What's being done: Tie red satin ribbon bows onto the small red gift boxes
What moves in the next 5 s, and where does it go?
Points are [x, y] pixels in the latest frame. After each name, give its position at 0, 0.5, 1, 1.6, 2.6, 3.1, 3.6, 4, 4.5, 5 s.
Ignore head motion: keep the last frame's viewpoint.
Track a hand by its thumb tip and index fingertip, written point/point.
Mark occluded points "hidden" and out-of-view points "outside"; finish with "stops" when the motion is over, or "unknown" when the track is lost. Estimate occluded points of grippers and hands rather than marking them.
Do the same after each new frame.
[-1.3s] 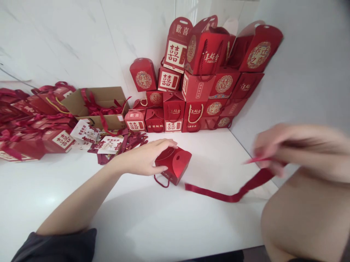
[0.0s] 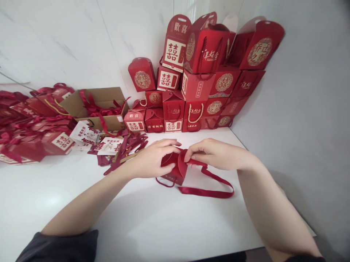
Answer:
red satin ribbon: [227, 184] [226, 182] [221, 180] [211, 178] [206, 177] [206, 177] [205, 178] [180, 155] [188, 158] [179, 155]
left hand: [174, 165]/[182, 155] [172, 154]/[176, 154] [174, 160]/[180, 156] [166, 142]/[169, 139] [166, 157]/[171, 152] [166, 146]/[160, 155] [163, 150]/[160, 155] [125, 154]/[119, 159] [172, 157]/[161, 162] [148, 162]/[141, 165]
right hand: [193, 157]/[185, 165] [193, 161]/[187, 166] [186, 159]/[185, 159] [177, 155]/[178, 155] [172, 153]/[179, 163] [172, 155]/[178, 163] [171, 154]/[174, 162] [199, 145]/[198, 152] [196, 156]/[197, 168] [205, 152]/[210, 158]

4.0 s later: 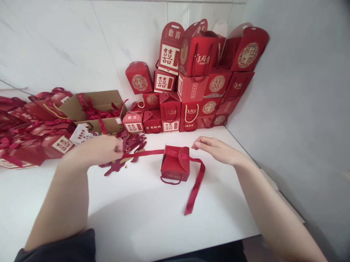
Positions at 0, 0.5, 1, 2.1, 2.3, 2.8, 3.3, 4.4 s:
red satin ribbon: [178, 154] [185, 156] [177, 154] [164, 134] [170, 136] [174, 137] [177, 141] [192, 124]
left hand: [126, 155]/[120, 159] [170, 155]/[160, 160] [148, 161]/[141, 164] [172, 120]/[171, 102] [183, 127]/[185, 114] [186, 128]/[181, 130] [193, 134]/[189, 136] [175, 168]/[183, 156]
right hand: [195, 144]/[194, 150] [193, 154]/[195, 165] [201, 150]/[206, 155] [198, 113]/[200, 110] [186, 121]/[188, 121] [188, 121]/[186, 125] [193, 118]/[191, 124] [210, 89]/[212, 106]

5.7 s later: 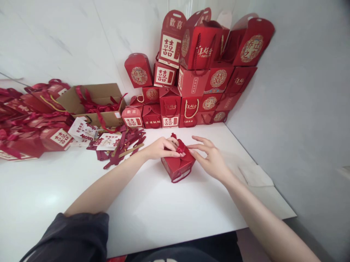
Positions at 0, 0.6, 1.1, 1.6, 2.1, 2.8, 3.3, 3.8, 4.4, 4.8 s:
red satin ribbon: [180, 150] [180, 145] [189, 146] [180, 151] [166, 157] [176, 155] [182, 154] [182, 155] [184, 153] [183, 152]
right hand: [191, 151]/[187, 149] [180, 144]/[176, 142] [201, 139]/[198, 138] [143, 175]/[145, 180] [178, 143]/[176, 146] [186, 161]/[190, 162] [187, 146]/[182, 146] [187, 151]/[185, 150] [191, 150]/[187, 145] [196, 147]/[194, 141]

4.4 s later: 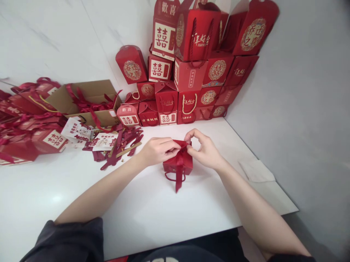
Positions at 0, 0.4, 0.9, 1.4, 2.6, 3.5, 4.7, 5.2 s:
red satin ribbon: [182, 151] [181, 151] [188, 146] [182, 149] [179, 150] [182, 152] [179, 156] [176, 154]
left hand: [177, 150]/[179, 150] [178, 149]/[178, 150] [177, 149]/[179, 150] [178, 149]/[180, 149] [169, 153]/[162, 154] [181, 156]/[180, 155] [171, 166]/[162, 163] [163, 163]/[155, 161]
right hand: [189, 148]/[185, 143] [194, 145]/[193, 139] [211, 139]/[207, 133] [189, 148]/[182, 148] [192, 148]/[198, 156] [192, 145]/[189, 146] [190, 150]/[190, 148] [191, 148]/[192, 148]

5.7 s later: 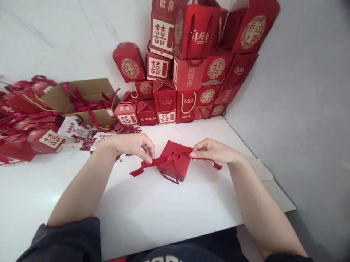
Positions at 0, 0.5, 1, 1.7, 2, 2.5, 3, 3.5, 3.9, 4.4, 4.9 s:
red satin ribbon: [174, 156] [173, 156] [178, 153] [175, 150] [170, 154] [173, 154] [171, 154] [172, 154] [174, 150] [179, 150] [179, 151]
left hand: [151, 163]/[152, 162] [147, 164]/[150, 163] [168, 151]/[166, 154] [176, 157]/[179, 150] [175, 157]/[177, 153] [176, 154]/[168, 148] [174, 152]/[168, 148] [175, 148]/[169, 147] [173, 153]/[175, 147] [172, 148]/[174, 151] [172, 149]/[173, 152]
right hand: [191, 153]/[196, 163] [192, 154]/[196, 159] [190, 154]/[194, 159] [183, 151]/[177, 150] [177, 154]/[170, 150] [178, 145]/[178, 148] [175, 152]/[175, 150] [180, 152]/[175, 154] [179, 151]/[178, 151] [180, 145]/[177, 146] [179, 149]/[176, 149]

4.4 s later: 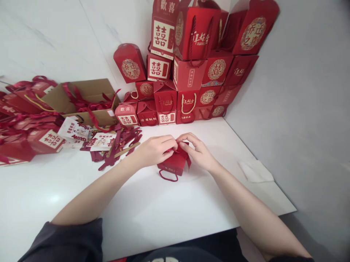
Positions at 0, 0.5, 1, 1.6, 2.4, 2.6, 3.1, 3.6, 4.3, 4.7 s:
left hand: [172, 149]/[174, 152] [172, 150]/[173, 153] [172, 150]/[174, 154] [173, 148]/[165, 150] [162, 149]/[157, 152] [168, 150]/[167, 145] [163, 153]/[165, 153] [164, 149]/[168, 152] [169, 145]/[163, 149] [172, 148]/[166, 153]
right hand: [180, 145]/[177, 146] [179, 149]/[177, 150] [181, 144]/[176, 149] [177, 149]/[178, 152] [189, 145]/[192, 149] [188, 145]/[189, 146] [186, 146]/[188, 145] [185, 145]/[187, 145] [186, 147]/[189, 147] [181, 156]/[178, 146]

